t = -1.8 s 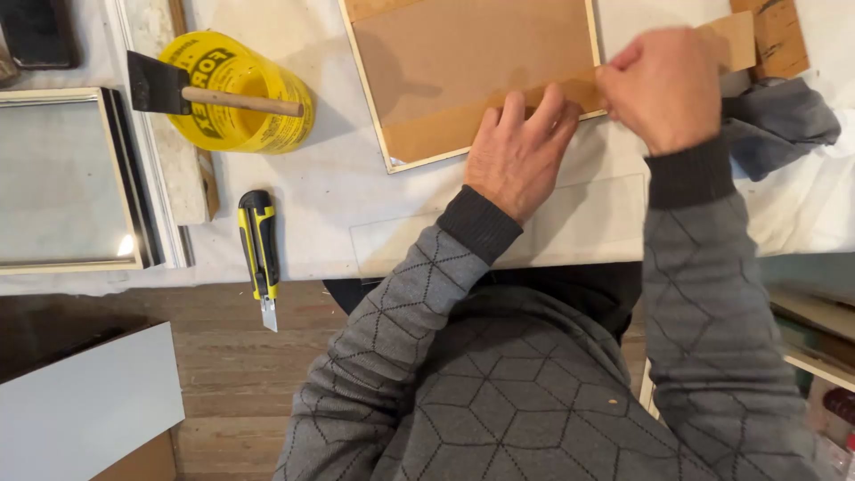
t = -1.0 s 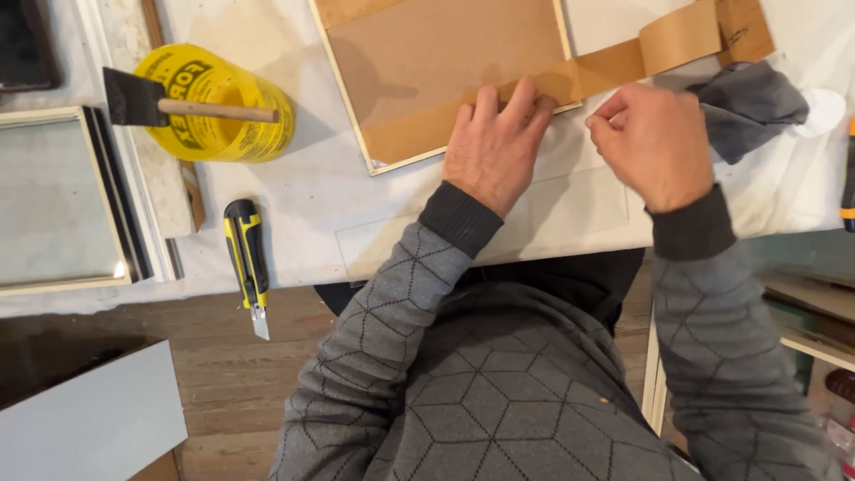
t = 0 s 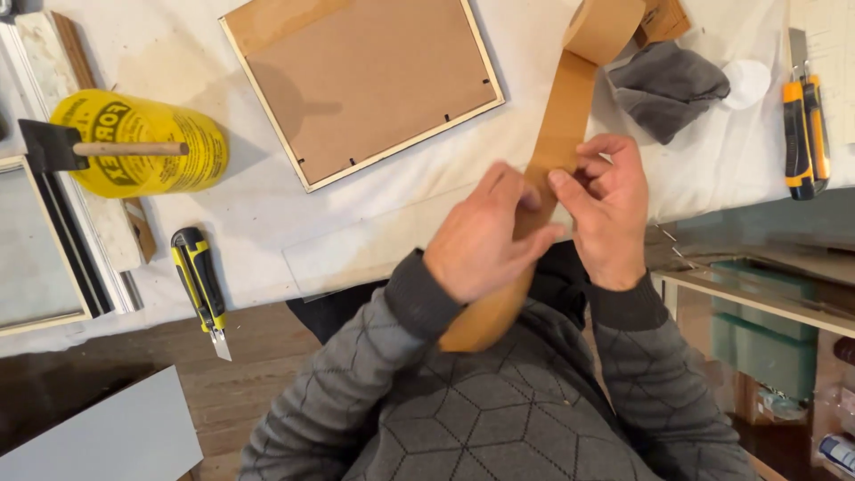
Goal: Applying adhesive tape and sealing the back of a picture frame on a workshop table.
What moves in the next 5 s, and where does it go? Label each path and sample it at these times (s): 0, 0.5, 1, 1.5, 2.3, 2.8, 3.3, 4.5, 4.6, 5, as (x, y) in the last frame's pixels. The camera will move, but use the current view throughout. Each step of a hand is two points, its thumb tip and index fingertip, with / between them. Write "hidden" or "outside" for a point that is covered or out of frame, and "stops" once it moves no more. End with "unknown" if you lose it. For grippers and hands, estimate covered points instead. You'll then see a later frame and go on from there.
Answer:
strip of brown paper tape: hidden hidden hidden hidden hidden (545, 255) (540, 268) (584, 214) (583, 210) (569, 213)
orange and black utility knife: (804, 127) (804, 127) (804, 127) (804, 127) (810, 151) (676, 231) (676, 227) hidden hidden (802, 89)
left hand: (555, 234)/(527, 202) (551, 220)/(560, 191) (563, 220)/(557, 209) (575, 211)/(580, 192) (556, 191)/(566, 146) (568, 209)/(579, 177) (586, 209)/(596, 195) (576, 224)/(589, 203) (575, 219)/(596, 181) (576, 218)/(585, 202)
right hand: (558, 176)/(583, 146) (571, 224)/(596, 177) (580, 215)/(589, 200) (601, 207)/(599, 195) (810, 176)/(799, 180) (659, 262)/(668, 208) (654, 256)/(668, 209) unknown

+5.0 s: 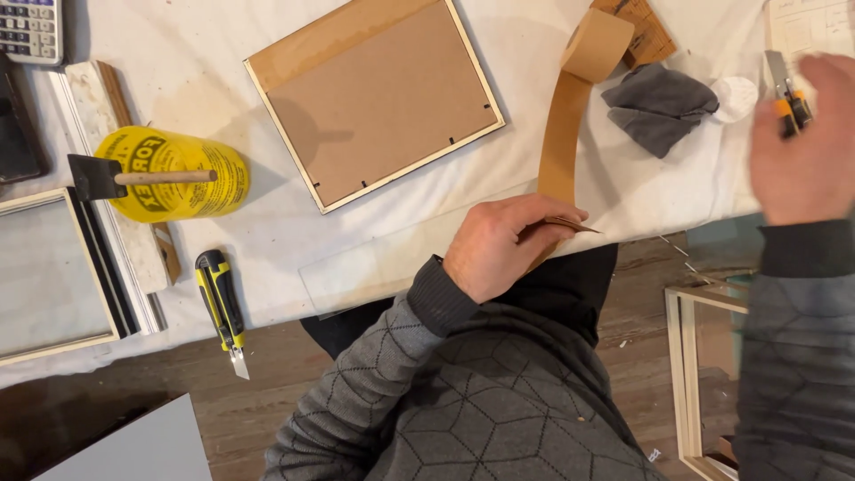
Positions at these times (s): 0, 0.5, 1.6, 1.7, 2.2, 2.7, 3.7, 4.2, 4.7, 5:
wooden picture frame with brown backing: (375, 96) (375, 96) (375, 96) (375, 96) (375, 96) (375, 96) (375, 96) (375, 96) (375, 96) (375, 116)
roll of brown paper tape: (597, 45) (568, 121) (550, 79) (550, 79) (550, 79) (550, 79) (548, 24) stops
strip of brown paper tape: (561, 227) (560, 228) (438, 230) (434, 243) (413, 261) stops
orange and black utility knife: (788, 107) (778, 161) (778, 161) (778, 161) (778, 161) (778, 161) (778, 161) hidden hidden hidden
long clear glass strip: (401, 259) (401, 259) (401, 259) (401, 259) (401, 259) (401, 259) (411, 255) (430, 248) stops
left hand: (569, 232)/(577, 216) (568, 237)/(576, 215) (359, 233)/(353, 237) (346, 255)/(344, 261) (315, 299)/(311, 296) (335, 291)/(324, 277) (325, 296)/(294, 293) (330, 308)/(285, 257) (333, 254)/(280, 205) (325, 214)/(262, 162)
right hand: (762, 124)/(797, 84) (564, 150)/(577, 92) (494, 232)/(497, 221) (499, 224)/(496, 209) (516, 234)/(510, 240) (495, 221)/(506, 200) (569, 52)/(588, 16) (549, 252)/(542, 184) (531, 148)/(537, 99) (496, 148)/(509, 84)

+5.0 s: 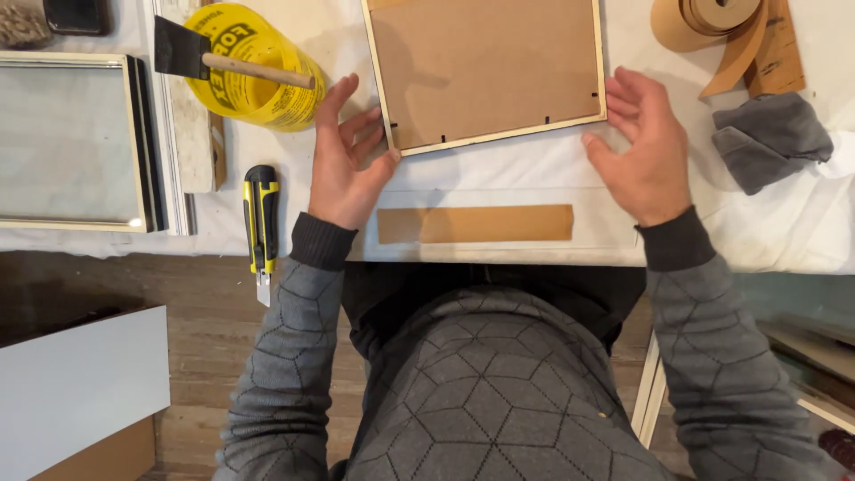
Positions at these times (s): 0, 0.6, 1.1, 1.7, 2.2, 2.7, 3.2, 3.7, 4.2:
wooden picture frame with brown backing: (488, 64) (493, 68) (466, 93) stops
yellow and black utility knife: (262, 228) (262, 228) (262, 228) (226, 204) (199, 274) (273, 262) (287, 258) stops
black foam brush with wooden handle: (230, 64) (230, 64) (230, 64) (240, 80) (381, 134) (471, 227) (489, 241) (548, 241) (632, 221)
left hand: (393, 154)/(345, 80) (385, 160)/(351, 91) (369, 271)/(358, 181) (323, 233)/(277, 190) (261, 262)/(205, 226) (320, 248)/(285, 231) (334, 245)/(304, 231) stops
right hand: (588, 136)/(627, 73) (591, 148)/(615, 102) (612, 181)/(627, 159) (286, 90)/(304, 60) (475, 119)/(474, 104) (505, 218)/(510, 207) (504, 247)/(514, 235) (564, 244)/(586, 234) (643, 213)/(661, 228)

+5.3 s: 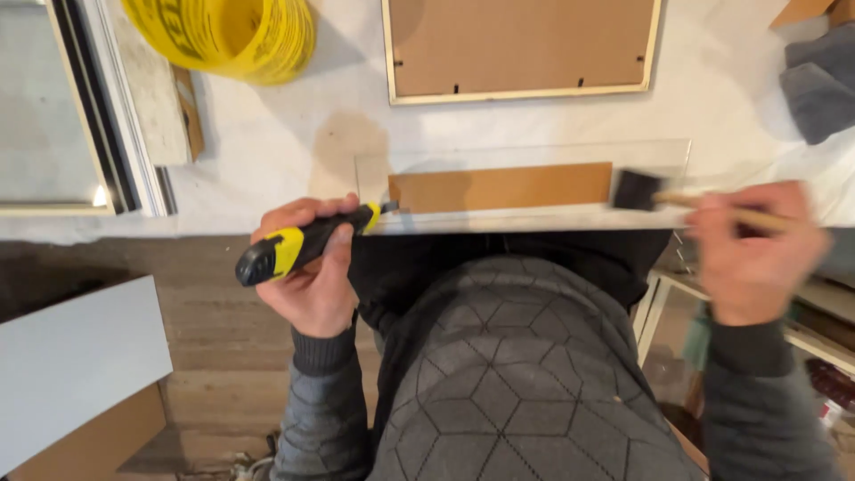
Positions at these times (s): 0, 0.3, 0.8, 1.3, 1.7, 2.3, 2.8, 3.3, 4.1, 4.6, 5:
yellow and black utility knife: (313, 240) (318, 246) (450, 301) (589, 296) (593, 292) (594, 297) (590, 296) (528, 337) (333, 262) (213, 271) (197, 255)
black foam brush with wooden handle: (695, 203) (584, 215) (773, 103) (484, 181) (351, 197) (388, 212) (396, 214) (493, 112) (643, 189) (632, 159) (328, 194)
left hand: (349, 235)/(312, 220) (357, 237)/(319, 221) (480, 324)/(477, 315) (589, 323)/(622, 313) (588, 318)/(624, 309) (595, 322)/(630, 313) (592, 323)/(628, 313) (534, 377)/(551, 365) (370, 257)/(344, 248) (248, 249)/(183, 245) (230, 240)/(156, 225)
right hand: (699, 206)/(713, 219) (617, 212)/(629, 213) (819, 149)/(806, 150) (493, 185)/(493, 175) (372, 223)/(366, 198) (402, 236)/(400, 214) (413, 239)/(417, 213) (494, 108)/(512, 106) (672, 184)/(685, 193) (644, 172)/(648, 156) (347, 228)/(357, 198)

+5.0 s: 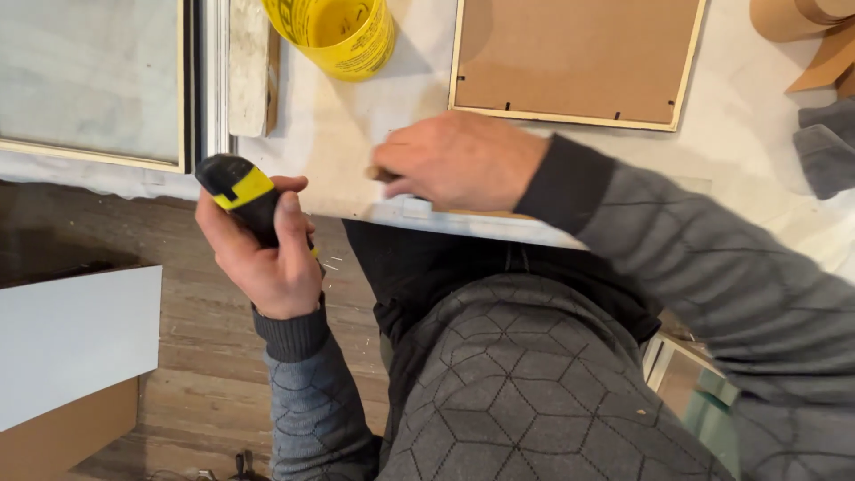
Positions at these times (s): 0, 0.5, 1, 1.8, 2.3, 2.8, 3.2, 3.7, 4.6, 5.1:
strip of brown paper tape: (522, 202) (522, 202) (522, 202) (522, 202) (551, 203) (557, 205) (545, 203) (533, 208) (542, 164) (579, 112)
yellow and black utility knife: (256, 207) (311, 153) (326, 148) (324, 164) stops
black foam brush with wooden handle: (382, 174) (380, 212) (339, 17) (325, 5) stops
left hand: (290, 198)/(231, 172) (328, 184)/(284, 124) (362, 195)/(338, 163) (416, 192)/(422, 166) (425, 190)/(430, 164) (436, 203)/(443, 182) (441, 218)/(444, 198) (436, 222)/(438, 203) (430, 225)/(424, 197) (450, 115)/(440, 114)
right hand: (399, 203)/(411, 180) (390, 237)/(392, 213) (335, 35)/(338, 23) (698, 247)/(681, 237) (657, 247)/(643, 232) (637, 233)/(630, 220) (639, 219)/(615, 206) (634, 224)/(610, 215) (668, 122)/(665, 120) (698, 128)/(693, 133)

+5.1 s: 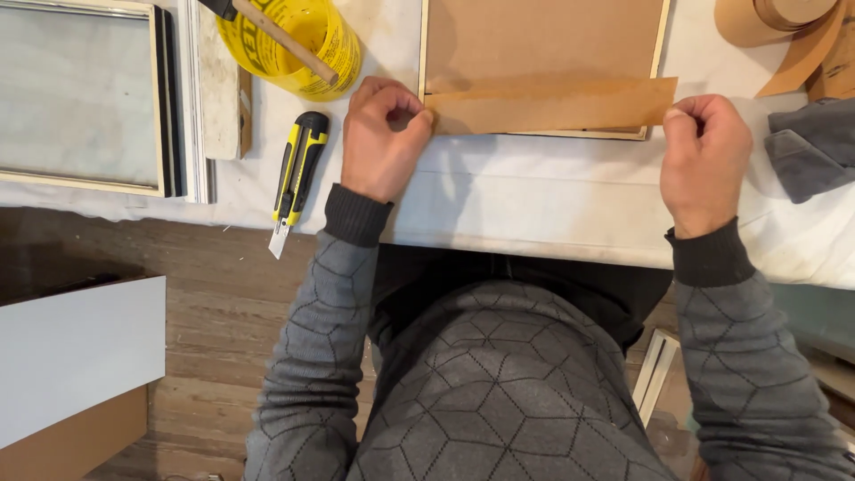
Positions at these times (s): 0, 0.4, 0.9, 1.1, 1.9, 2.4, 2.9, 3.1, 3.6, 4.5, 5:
left hand: (425, 115)/(415, 115) (427, 104)/(419, 109) (426, 103)/(417, 106) (427, 103)/(418, 106) (425, 103)/(416, 104) (424, 103)/(412, 101) (493, 201)/(485, 149) (518, 203)/(464, 125) (588, 236)/(560, 147) (526, 209)/(499, 132) (572, 223)/(549, 140)
right hand: (679, 116)/(675, 121) (666, 127)/(663, 128) (662, 131)/(661, 136) (662, 134)/(661, 137) (645, 128)/(654, 141) (646, 128)/(655, 141) (649, 127)/(658, 139) stops

